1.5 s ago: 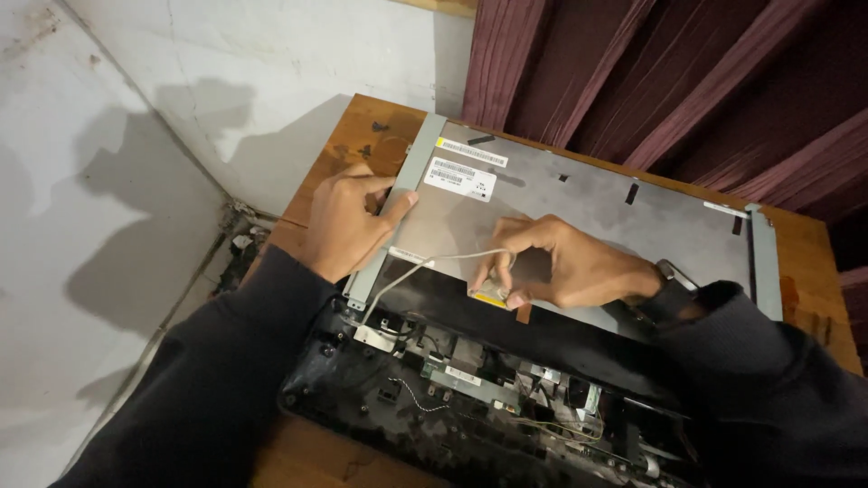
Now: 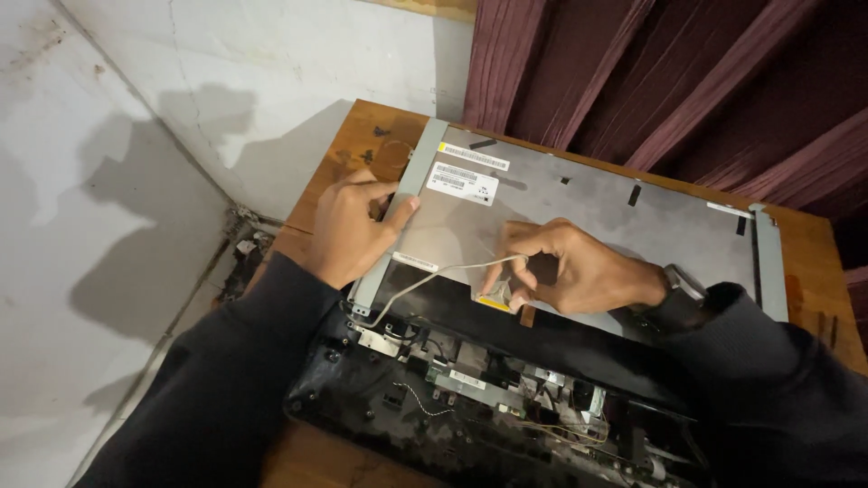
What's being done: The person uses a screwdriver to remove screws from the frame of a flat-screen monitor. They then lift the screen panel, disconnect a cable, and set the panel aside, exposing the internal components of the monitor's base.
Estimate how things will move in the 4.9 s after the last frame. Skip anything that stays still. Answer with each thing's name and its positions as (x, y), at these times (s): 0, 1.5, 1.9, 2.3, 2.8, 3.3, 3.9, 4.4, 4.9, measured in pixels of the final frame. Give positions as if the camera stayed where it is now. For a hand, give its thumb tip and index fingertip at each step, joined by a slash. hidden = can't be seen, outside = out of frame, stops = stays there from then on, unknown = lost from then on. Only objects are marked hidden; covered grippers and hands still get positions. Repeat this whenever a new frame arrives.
silver LCD screen panel: (576, 247) (566, 244) (566, 244) (566, 244) (566, 244) (566, 244) (566, 244) (566, 244) (564, 263)
grey display cable with yellow connector: (426, 277) (424, 269) (426, 277) (420, 262) (425, 267) (415, 261) (369, 452) (361, 483) (361, 483)
left hand: (414, 205)/(400, 186) (478, 292)/(514, 272) (471, 285)/(484, 272) (478, 298)/(488, 271) (501, 289)/(511, 267) (487, 283)/(514, 267) outside (416, 473)/(440, 432) (408, 213)/(389, 220)
right hand: (504, 305)/(535, 295) (517, 308)/(493, 305) (514, 305)/(500, 307) (523, 283)/(514, 302) (525, 283)/(527, 303) (529, 279)/(522, 275) (554, 253)/(554, 251) (697, 257)/(677, 249) (797, 299)/(779, 311)

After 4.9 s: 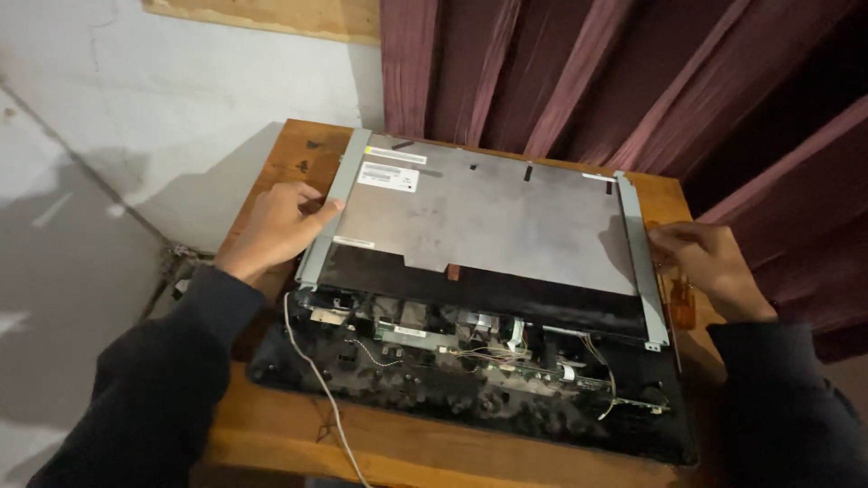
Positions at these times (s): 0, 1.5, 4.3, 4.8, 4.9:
silver LCD screen panel: (483, 236) (681, 267) (759, 394) stops
left hand: (342, 203)/(327, 215) (422, 188)/(436, 182) unknown
right hand: (652, 233)/(644, 246) outside (787, 481)/outside (798, 475)/outside (794, 474)/outside

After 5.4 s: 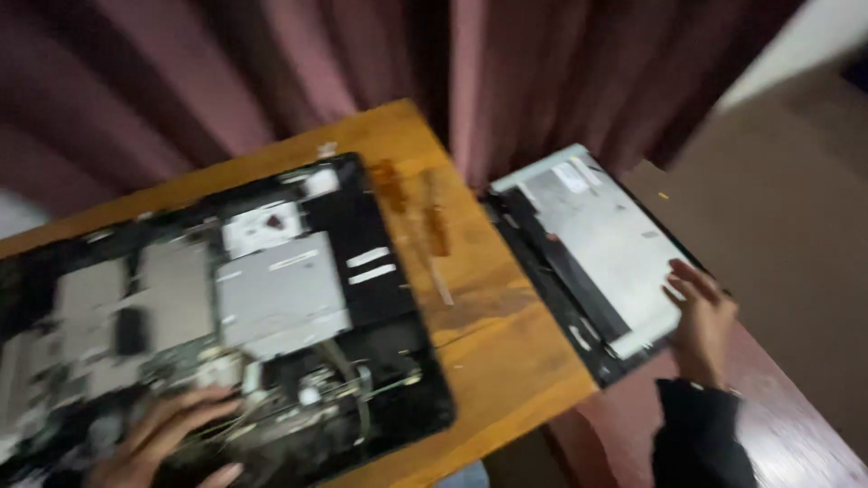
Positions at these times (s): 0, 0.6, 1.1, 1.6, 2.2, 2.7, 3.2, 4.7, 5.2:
bunch of thin coloured wires: (264, 413) (264, 413) (231, 407) (249, 471) (285, 470) (301, 459) stops
long orange-handled screwdriver: (410, 228) (410, 228) (410, 228) (410, 228) (410, 228) (410, 228) (410, 228) (435, 125) (90, 184)
left hand: (234, 456)/(243, 399) outside/(126, 465) outside/(154, 396) outside outside outside (101, 453)/(123, 392) (180, 299)/(202, 266) (235, 293)/(239, 285)
right hand: (676, 281)/(674, 263) (384, 312)/(371, 262) (246, 446)/(217, 416) outside (275, 382)/(262, 367) (451, 165)/(445, 157) (421, 197)/(453, 169) (468, 81)/(464, 81) (147, 165)/(104, 89)

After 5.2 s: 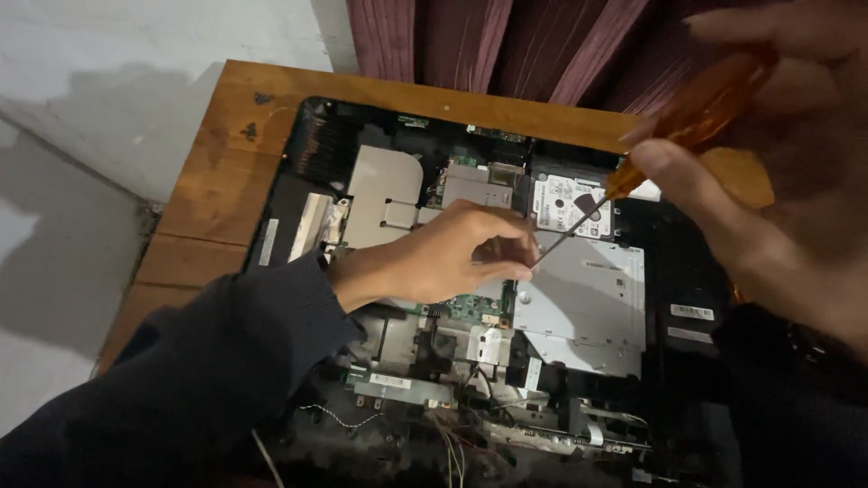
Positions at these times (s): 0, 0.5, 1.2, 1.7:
left hand: (526, 285)/(531, 277) (525, 264)/(528, 263) (530, 268)/(538, 254) (530, 260)/(539, 253)
right hand: (638, 141)/(696, 25) (619, 148)/(690, 35) (689, 73)/(704, 18) (639, 99)/(703, 52)

